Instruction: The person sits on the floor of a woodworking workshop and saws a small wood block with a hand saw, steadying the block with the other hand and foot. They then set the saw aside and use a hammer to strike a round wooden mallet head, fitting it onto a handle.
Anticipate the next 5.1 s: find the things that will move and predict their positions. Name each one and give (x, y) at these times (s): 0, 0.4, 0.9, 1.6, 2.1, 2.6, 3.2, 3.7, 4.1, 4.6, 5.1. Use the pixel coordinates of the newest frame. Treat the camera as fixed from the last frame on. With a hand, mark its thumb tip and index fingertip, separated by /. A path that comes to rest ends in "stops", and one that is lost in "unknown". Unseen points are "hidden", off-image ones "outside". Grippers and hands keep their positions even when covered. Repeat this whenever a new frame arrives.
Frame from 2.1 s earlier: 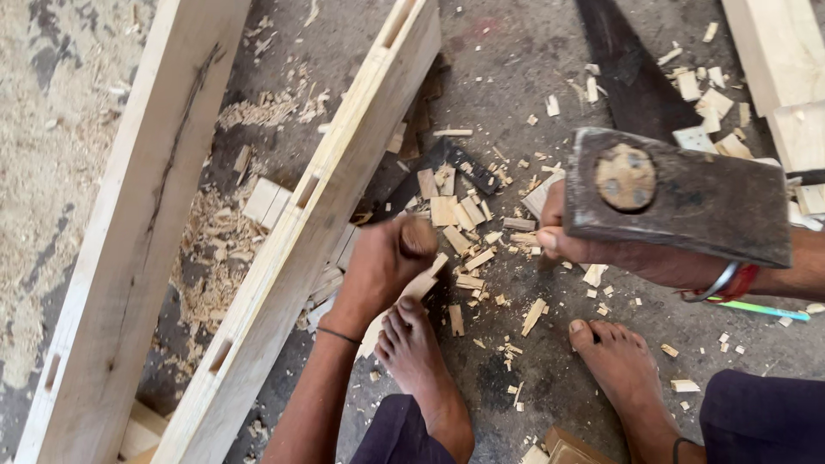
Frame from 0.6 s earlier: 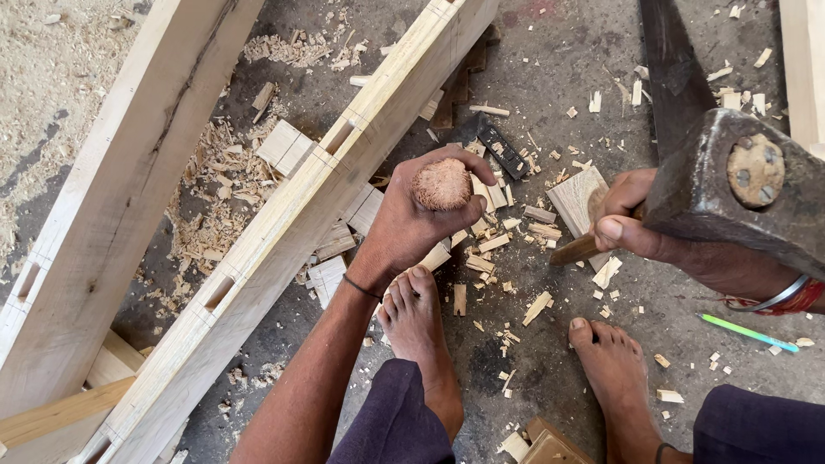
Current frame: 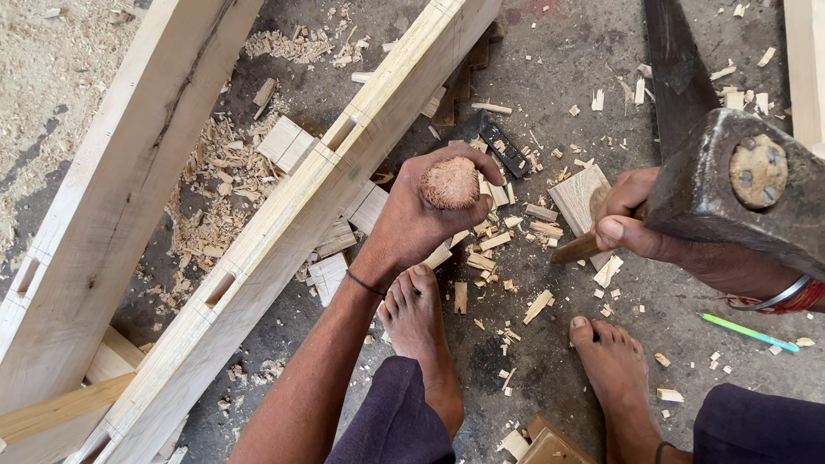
adze-style hammer with wooden handle: (732, 200) (734, 199) (716, 119) (541, 178) (557, 174) (658, 135) (583, 159) (593, 156) (632, 132) (621, 142) (629, 131)
chisel with round wooden handle: (450, 184) (455, 185) (471, 197) (460, 213) (453, 224) (478, 186) (483, 202) (498, 186) (510, 173) (510, 178) (454, 166)
left hand: (490, 208)/(495, 184) (490, 212)/(498, 187) (501, 227)/(506, 194) (507, 235)/(506, 195) (500, 224)/(505, 182) (508, 212)/(508, 192) (527, 216)/(529, 173) (537, 207)/(536, 175) (533, 206)/(531, 174) (531, 211)/(536, 180) (490, 189)/(492, 166)
right hand: (583, 322)/(593, 325) (581, 322)/(597, 323) (581, 322)/(597, 318) (575, 331)/(582, 318) (574, 326)/(586, 317) (579, 323)/(595, 320) (577, 322)/(594, 319) (571, 330)/(583, 320) (570, 334)/(577, 320) (575, 324)/(584, 322) (573, 324)/(583, 320)

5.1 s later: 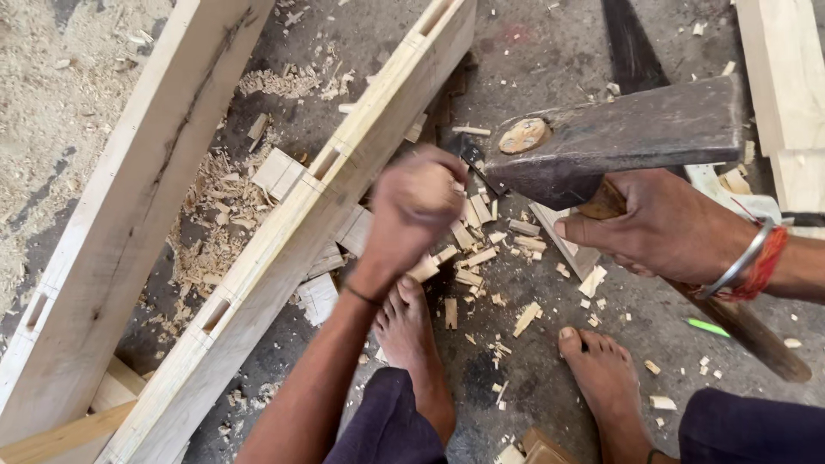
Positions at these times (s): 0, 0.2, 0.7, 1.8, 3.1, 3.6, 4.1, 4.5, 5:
adze-style hammer with wooden handle: (608, 144) (613, 148) (619, 156) (613, 163) (485, 193) (491, 210) (590, 228) (624, 249) (639, 240)
chisel with round wooden handle: (431, 189) (438, 188) (447, 201) (454, 205) (430, 249) (431, 261) (405, 219) (435, 226) (436, 222)
left hand: (466, 209)/(466, 187) (489, 194)/(486, 176) (483, 220)/(482, 198) (488, 228)/(480, 195) (470, 253)/(463, 208) (467, 266)/(445, 208) (435, 220)/(437, 204) (474, 232)/(470, 223) (480, 222)/(467, 217)
right hand: (567, 336)/(578, 331) (572, 332)/(584, 334) (573, 334)/(584, 333) (575, 333)/(591, 332) (566, 336)/(576, 328) (562, 346)/(570, 338) (557, 354)/(564, 342) (560, 343)/(576, 341) (557, 350)/(568, 340)

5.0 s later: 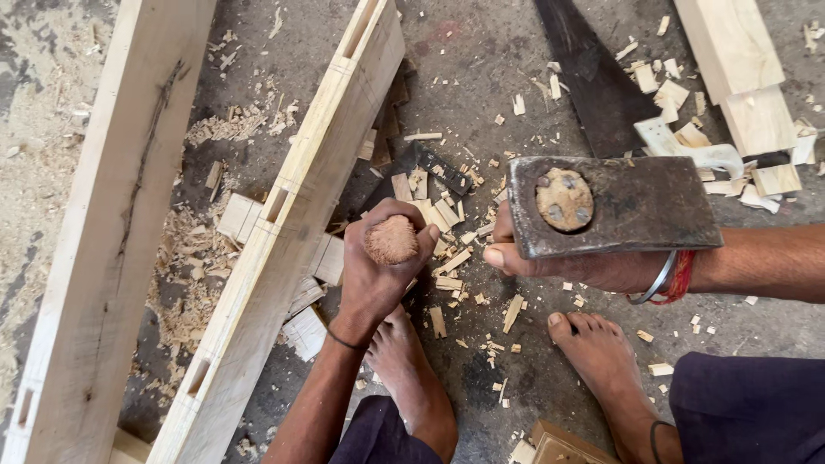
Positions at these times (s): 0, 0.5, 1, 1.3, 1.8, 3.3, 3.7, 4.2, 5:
adze-style hammer with wooden handle: (612, 206) (598, 119) (540, 141) (564, 108) (627, 160) (638, 187) (635, 183) (633, 190) (639, 193)
chisel with round wooden handle: (393, 240) (469, 167) (478, 173) (416, 153) (327, 311) (327, 347) (334, 341) (314, 365) (316, 359)
short wood piece with tenon: (316, 358) (316, 358) (316, 358) (316, 358) (404, 284) (375, 314) (379, 306) (389, 291) (394, 298)
left hand: (436, 231)/(423, 227) (496, 186)/(480, 172) (496, 187)/(488, 177) (435, 178)/(425, 172) (409, 283)/(405, 269) (356, 342)/(341, 349) (361, 339)/(355, 353) (383, 303)/(373, 297) (417, 286)/(399, 282)
right hand: (555, 332)/(565, 319) (549, 301)/(566, 304) (537, 201)/(572, 218) (529, 189)/(564, 206) (561, 335)/(566, 322) (565, 320)/(574, 317) (561, 321)/(573, 318) (559, 325)/(572, 319) (558, 330)/(568, 321)

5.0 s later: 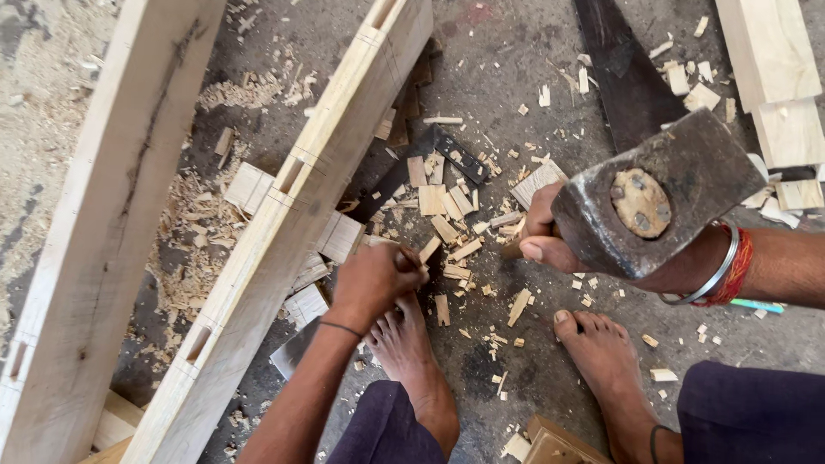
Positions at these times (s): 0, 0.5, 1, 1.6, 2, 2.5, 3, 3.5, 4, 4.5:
adze-style hammer with wooden handle: (655, 197) (685, 186) (700, 174) (705, 171) (704, 172) (534, 162) (483, 200) (462, 203) (573, 116) (585, 103)
chisel with round wooden handle: (316, 335) (404, 183) (395, 198) (396, 199) (412, 210) (410, 240) (410, 232) (410, 224) (409, 215) (431, 202)
short wood piece with tenon: (400, 281) (335, 342) stops
left hand: (423, 271)/(405, 266) (457, 179)/(445, 174) (444, 196)/(440, 189) (444, 197)/(437, 188) (456, 210)/(450, 199) (456, 232)/(444, 196) (457, 227)/(445, 206) (448, 229)/(435, 203) (443, 209)/(441, 199) (461, 206)/(457, 189)
right hand: (559, 328)/(568, 320) (569, 317)/(577, 313) (574, 313)/(586, 310) (574, 310)/(583, 312) (577, 312)/(588, 312) (507, 251)/(501, 215) (504, 257)/(495, 222) (496, 255)/(488, 222) (519, 217)/(517, 198) (517, 195)/(504, 175)

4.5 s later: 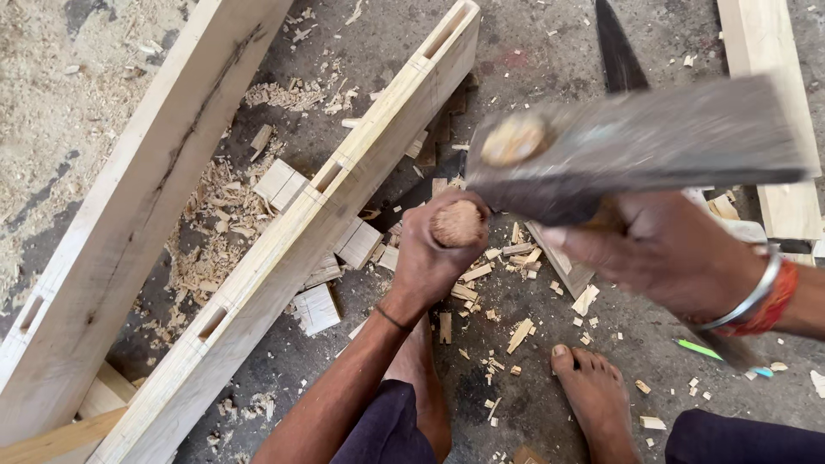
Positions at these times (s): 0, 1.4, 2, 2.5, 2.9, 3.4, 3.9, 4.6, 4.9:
adze-style hammer with wooden handle: (619, 155) (574, 159) (638, 154) (470, 231) (579, 199) (577, 206) (461, 258) (551, 275) (578, 289)
chisel with round wooden handle: (456, 223) (422, 225) (434, 241) (419, 241) (407, 241) (413, 255) (411, 252) (409, 246) (402, 255)
left hand: (484, 231)/(483, 215) (455, 229)/(459, 220) (467, 245)/(464, 233) (451, 258)/(445, 238) (437, 238)/(437, 225) (455, 253)/(444, 235) (437, 257)/(425, 246) (457, 261)/(441, 226) (444, 244)/(445, 230)
right hand: (546, 226)/(534, 207) (535, 249)/(582, 273) (529, 256)/(515, 238) (499, 293)/(494, 262) (545, 341)/(553, 329) (548, 367)/(558, 360) (552, 374)/(552, 359) (550, 365)/(557, 358) (549, 363)/(564, 357)

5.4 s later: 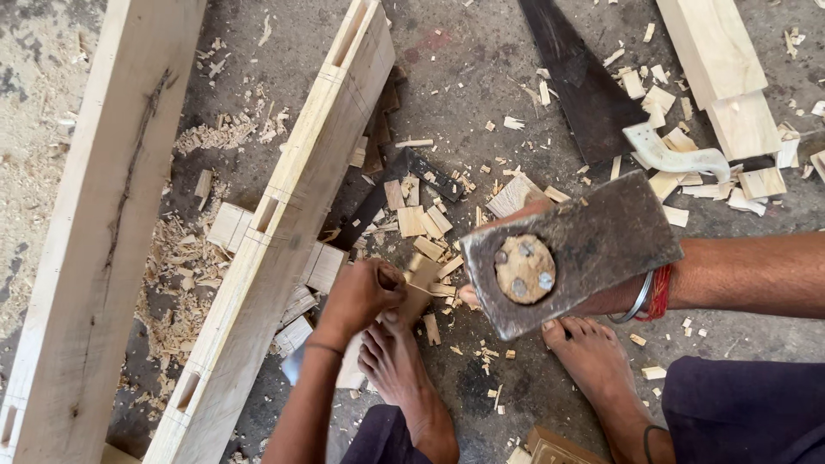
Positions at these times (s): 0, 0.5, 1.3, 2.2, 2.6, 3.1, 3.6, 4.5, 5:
adze-style hammer with wooden handle: (570, 255) (567, 261) (595, 241) (621, 223) (657, 203) (661, 193) (663, 194) (458, 209) (445, 231)
chisel with round wooden handle: (309, 348) (342, 330) (301, 331) (350, 223) (378, 230) (359, 229) (391, 251) hidden hidden
short wood piece with tenon: (406, 296) (361, 336) (367, 321) (320, 375) stops
left hand: (402, 292)/(392, 280) (437, 301)/(406, 260) (400, 284)/(397, 278) (392, 226)/(387, 216) (415, 230)/(416, 220) (397, 225)/(398, 215) (420, 245)/(415, 229) (433, 263)/(417, 241) (423, 259)/(413, 237)
right hand: (553, 340)/(555, 322) (566, 348)/(555, 333) (549, 334)/(559, 323) (552, 325)/(567, 317) (555, 329)/(564, 320) (560, 319)/(571, 314) (562, 316)/(572, 310) (559, 324)/(570, 312) (552, 329)/(560, 315)

